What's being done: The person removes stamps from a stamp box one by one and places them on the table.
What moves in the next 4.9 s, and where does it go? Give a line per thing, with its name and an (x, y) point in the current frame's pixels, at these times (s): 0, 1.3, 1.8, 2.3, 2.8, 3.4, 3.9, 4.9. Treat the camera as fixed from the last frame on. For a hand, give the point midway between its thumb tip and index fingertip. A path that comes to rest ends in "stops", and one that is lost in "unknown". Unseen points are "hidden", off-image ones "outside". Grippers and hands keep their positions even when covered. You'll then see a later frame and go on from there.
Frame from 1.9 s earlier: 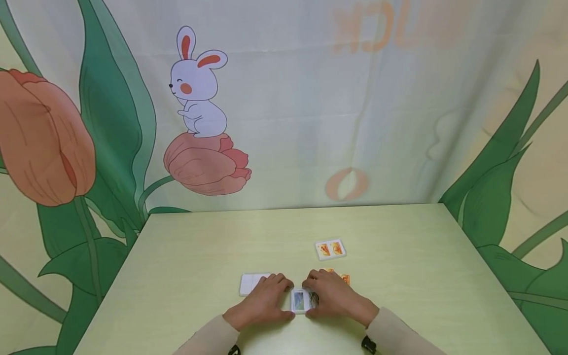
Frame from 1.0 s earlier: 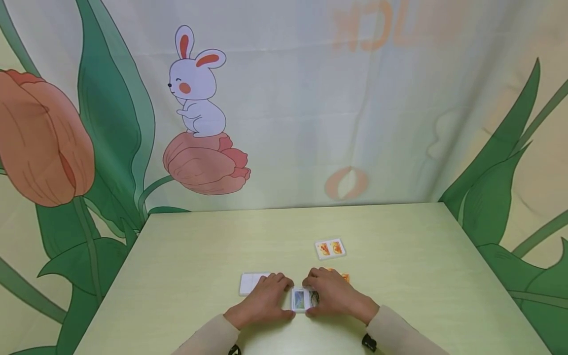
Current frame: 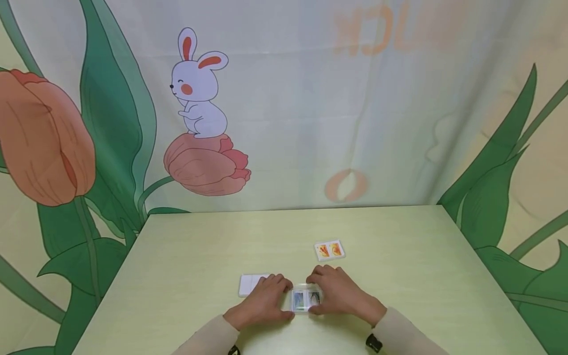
clear plastic stamp box lid: (309, 297) (352, 274) (370, 272) (377, 272) stops
right hand: (300, 283) (339, 262) (354, 259) (360, 261) (363, 263) (353, 257) (337, 262) (314, 278)

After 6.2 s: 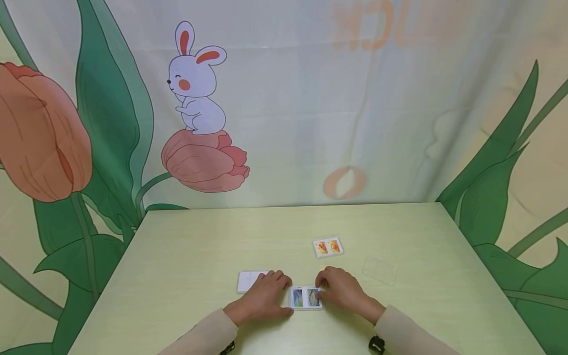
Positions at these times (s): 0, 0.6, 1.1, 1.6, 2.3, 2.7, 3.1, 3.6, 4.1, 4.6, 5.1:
gray-green landscape stamp: (313, 297) (313, 297) (313, 297) (313, 297) (313, 297) (314, 297) (314, 297) (315, 298) (326, 292) (344, 291) (352, 296)
right hand: (307, 279) (306, 281) (306, 280) (306, 280) (306, 280) (307, 279) (307, 276) (308, 275) (320, 269) (335, 268) (342, 274)

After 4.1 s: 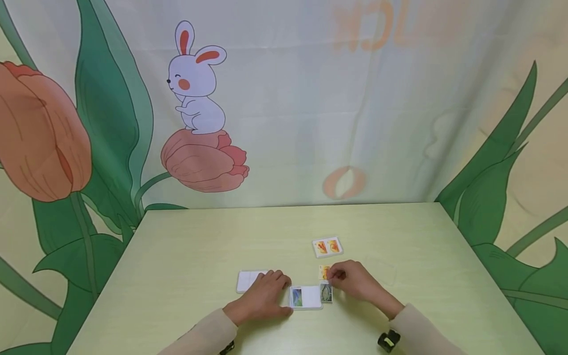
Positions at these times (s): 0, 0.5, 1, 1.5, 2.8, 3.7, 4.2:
gray-green landscape stamp: (326, 292) (344, 290) (351, 295) stops
right hand: (319, 269) (335, 267) (341, 273) (340, 270) (300, 271) (294, 279) (293, 279)

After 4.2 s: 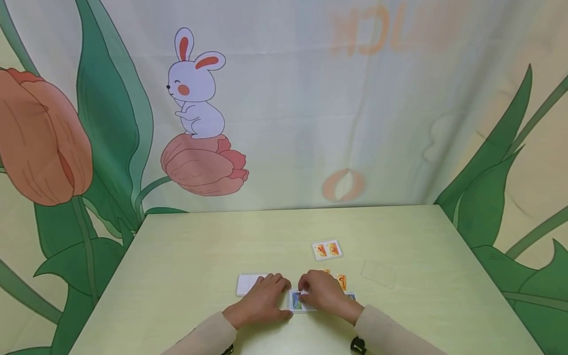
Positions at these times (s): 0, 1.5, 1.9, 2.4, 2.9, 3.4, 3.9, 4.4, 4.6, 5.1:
blue-green landscape stamp: (297, 300) (298, 300) (302, 296) (318, 287) (343, 286) (359, 294) (365, 300) stops
left hand: (284, 287) (284, 287) (284, 287) (284, 287) (284, 287) (284, 287) (284, 287) (284, 287) (285, 288) (291, 276)
right hand: (292, 281) (294, 277) (298, 273) (312, 266) (334, 266) (347, 273) (353, 278) (352, 276) (352, 274) (351, 270)

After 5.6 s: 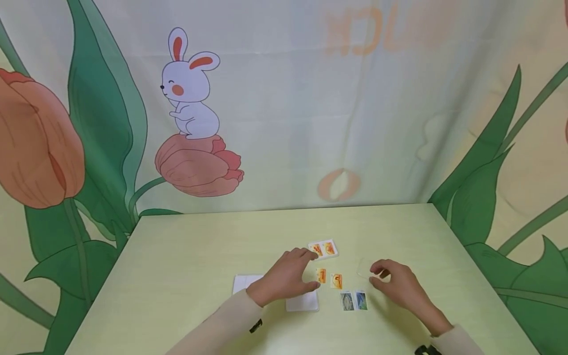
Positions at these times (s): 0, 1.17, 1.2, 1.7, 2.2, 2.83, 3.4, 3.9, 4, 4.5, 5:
clear plastic stamp box lid: (372, 271) (372, 271) (372, 271) (376, 274) (376, 273) (377, 274) (376, 272) (368, 269) (367, 269) (355, 268) (338, 272)
left hand: (308, 260) (351, 252) (352, 252) (351, 256) (352, 258) (353, 259) (353, 256) (346, 253) (345, 253) (333, 255) (318, 258)
right hand: (355, 264) (369, 263) (369, 263) (367, 264) (366, 264) (367, 265) (366, 262) (361, 258) (359, 258) (349, 258) (334, 260)

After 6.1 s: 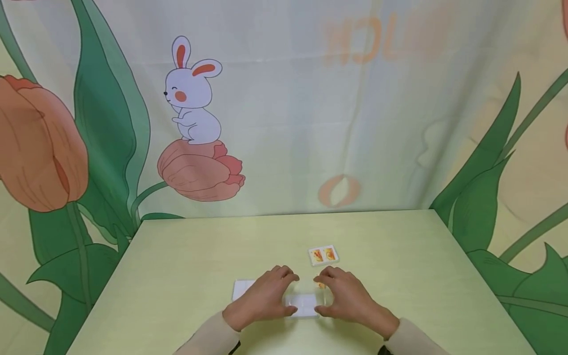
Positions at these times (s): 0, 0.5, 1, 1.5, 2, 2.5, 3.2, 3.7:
left hand: (290, 281) (286, 288) (284, 290) stops

